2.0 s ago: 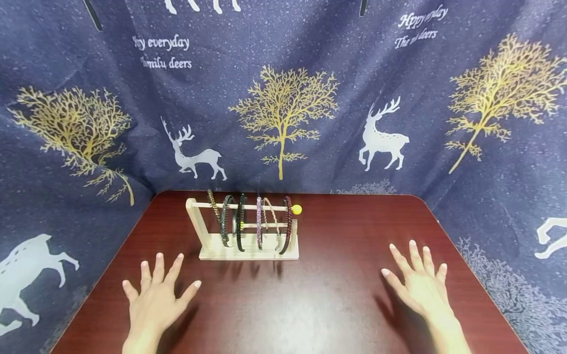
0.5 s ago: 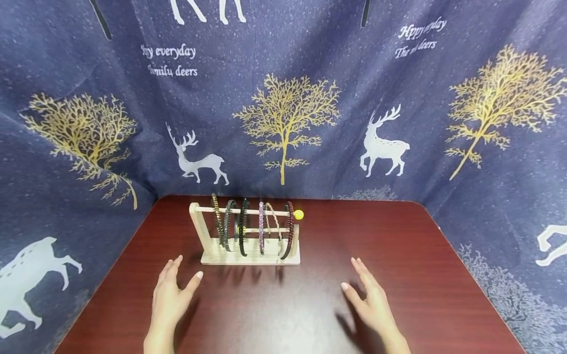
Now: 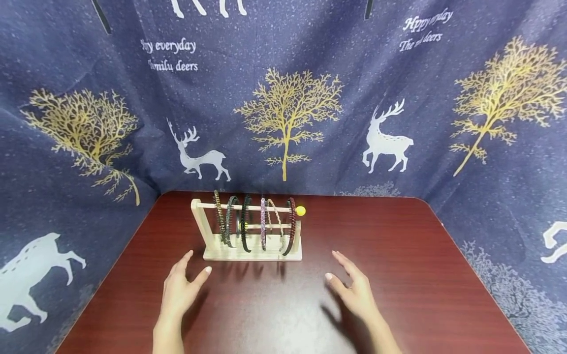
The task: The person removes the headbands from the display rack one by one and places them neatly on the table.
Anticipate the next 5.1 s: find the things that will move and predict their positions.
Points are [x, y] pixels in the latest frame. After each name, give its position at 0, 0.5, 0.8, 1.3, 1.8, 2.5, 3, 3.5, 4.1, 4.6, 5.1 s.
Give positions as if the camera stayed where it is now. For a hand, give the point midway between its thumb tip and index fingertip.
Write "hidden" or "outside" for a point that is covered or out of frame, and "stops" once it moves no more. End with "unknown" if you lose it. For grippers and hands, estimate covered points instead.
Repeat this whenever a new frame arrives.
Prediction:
dark red beaded headband: [292, 225] [292, 225] [292, 225] [292, 225] [292, 225] [292, 222] [297, 218] [304, 210] [314, 211] [319, 217] [330, 216]
left hand: [197, 260] [202, 256] [203, 254] [204, 250] [210, 250] stops
right hand: [330, 266] [314, 258] [309, 254] [299, 249] [290, 247] [285, 252] [289, 245] [300, 237] [316, 234] [323, 235] [329, 230]

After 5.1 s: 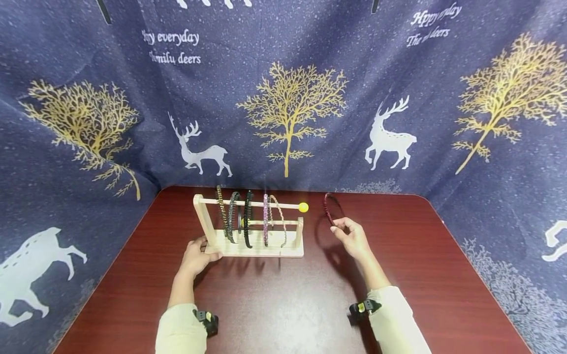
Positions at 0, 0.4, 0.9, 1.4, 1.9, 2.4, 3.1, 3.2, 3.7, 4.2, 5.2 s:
right hand: [332, 227] [327, 225] [320, 226] [319, 228] [318, 230] [323, 225] [317, 229] [316, 231] [306, 236] [292, 237] [284, 243]

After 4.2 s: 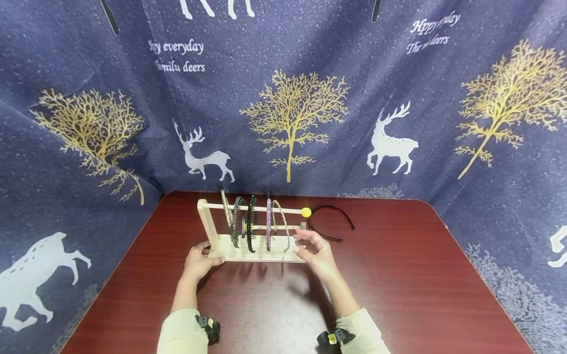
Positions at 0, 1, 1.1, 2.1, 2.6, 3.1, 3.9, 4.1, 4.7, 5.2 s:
thin champagne beaded headband: [283, 221] [283, 221] [283, 221] [286, 211] [287, 208] [295, 203] [316, 197] [325, 195] [349, 199] [366, 205]
right hand: [295, 241] [286, 247] [287, 246] [291, 240] [295, 239] [302, 234] [322, 228] [330, 226] [349, 226] [362, 228]

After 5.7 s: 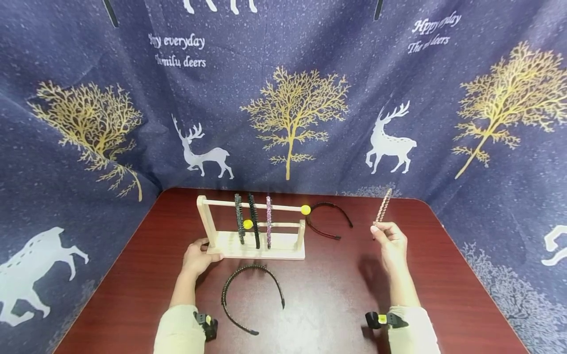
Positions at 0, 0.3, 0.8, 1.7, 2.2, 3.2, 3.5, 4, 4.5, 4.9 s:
thin champagne beaded headband: [383, 209] [390, 213] [388, 216] [380, 214] [376, 216] [374, 222] stops
right hand: [374, 227] [378, 227] [377, 230] [367, 225] [364, 228] [367, 227] [367, 225] [359, 226] [346, 231] [333, 234]

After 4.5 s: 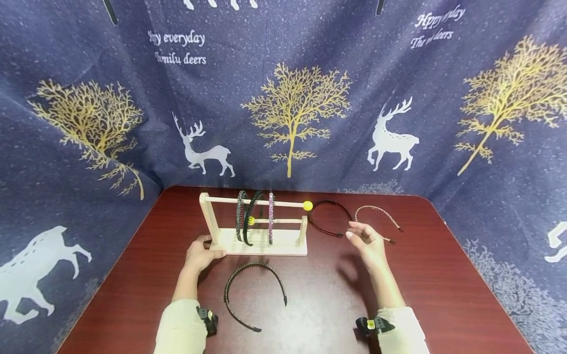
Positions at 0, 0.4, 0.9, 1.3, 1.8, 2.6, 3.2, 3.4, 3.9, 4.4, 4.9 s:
pink-purple glitter headband: [271, 216] [271, 216] [271, 216] [271, 216] [271, 216] [271, 217] [275, 209] [282, 206] [300, 200] [318, 197] [331, 207]
right hand: [348, 229] [335, 232] [315, 236] [302, 239] [286, 240] [270, 236] [276, 234] [282, 232] [299, 226] [315, 222] [327, 232]

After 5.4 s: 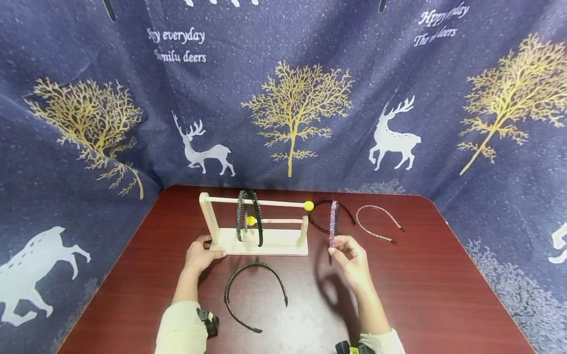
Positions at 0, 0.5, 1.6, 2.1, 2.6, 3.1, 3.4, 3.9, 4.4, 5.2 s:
pink-purple glitter headband: [334, 225] [333, 241] [332, 254] stops
right hand: [331, 247] [331, 260] [325, 272] [325, 270] [312, 253] [296, 246] [286, 242] [273, 235] [260, 235] [260, 233]

